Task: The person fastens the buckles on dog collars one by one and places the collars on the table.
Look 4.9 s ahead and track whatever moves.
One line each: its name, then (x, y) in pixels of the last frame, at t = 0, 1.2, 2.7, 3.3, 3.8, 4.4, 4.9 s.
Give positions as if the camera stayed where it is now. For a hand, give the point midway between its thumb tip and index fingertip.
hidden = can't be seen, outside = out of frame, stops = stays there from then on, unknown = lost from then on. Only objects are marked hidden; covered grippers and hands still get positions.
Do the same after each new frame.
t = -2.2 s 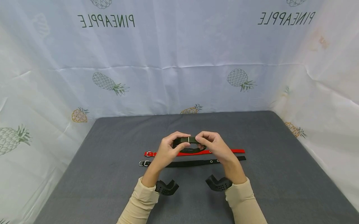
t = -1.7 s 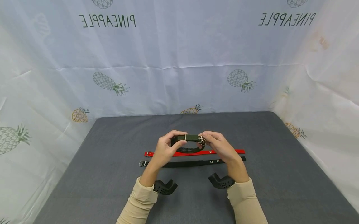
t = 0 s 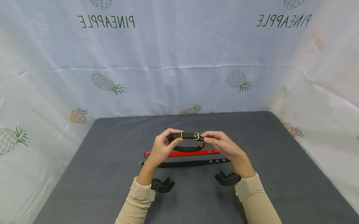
dark green dog collar: (187, 141) (194, 137) (208, 130) (212, 131) stops
left hand: (183, 137) (171, 140) (162, 148) (160, 148) (158, 148) (155, 148) (154, 148)
right hand: (202, 141) (206, 139) (215, 137) (218, 138) (218, 139) (215, 141) (215, 142)

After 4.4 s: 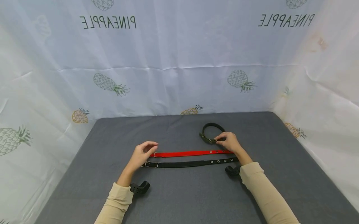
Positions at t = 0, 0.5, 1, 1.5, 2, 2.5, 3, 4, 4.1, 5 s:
red dog collar: (195, 153) (195, 153) (195, 153) (195, 153) (195, 153) (195, 154) (195, 154) (194, 149) (194, 148) (195, 137)
left hand: (157, 149) (155, 149) (152, 147) (149, 149) (149, 152) (151, 156) (151, 157) (149, 150) (148, 148) (148, 139)
right hand: (216, 142) (216, 142) (225, 142) (233, 146) (238, 149) (238, 152) (237, 154) (237, 147) (238, 145) (241, 136)

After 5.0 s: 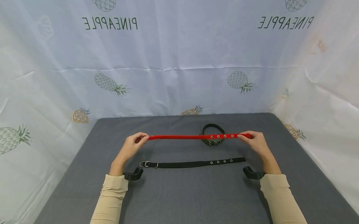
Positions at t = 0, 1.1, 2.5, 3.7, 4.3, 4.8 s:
red dog collar: (195, 137) (195, 135) (191, 144) (191, 156) stops
left hand: (148, 139) (152, 135) (162, 132) (175, 136) (179, 136) (179, 132)
right hand: (241, 137) (236, 130) (218, 131) (202, 135) (198, 137) (195, 136)

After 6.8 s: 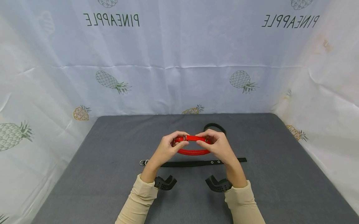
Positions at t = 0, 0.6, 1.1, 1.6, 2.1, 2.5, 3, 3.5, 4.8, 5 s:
right hand: (197, 141) (194, 144) (187, 141) (191, 138) (192, 135) (192, 136) (190, 137) stops

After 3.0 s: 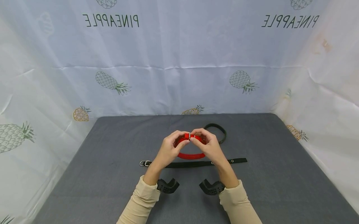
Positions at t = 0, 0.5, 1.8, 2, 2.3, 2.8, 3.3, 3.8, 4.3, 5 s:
left hand: (190, 141) (188, 138) (187, 137) (186, 137) (185, 136) (179, 131) (175, 129) (187, 139) stops

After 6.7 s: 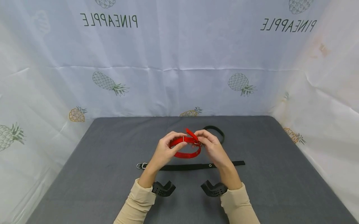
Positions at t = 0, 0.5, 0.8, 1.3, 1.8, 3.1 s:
right hand: (195, 138) (193, 139) (195, 141) (194, 145) (192, 146) (191, 145)

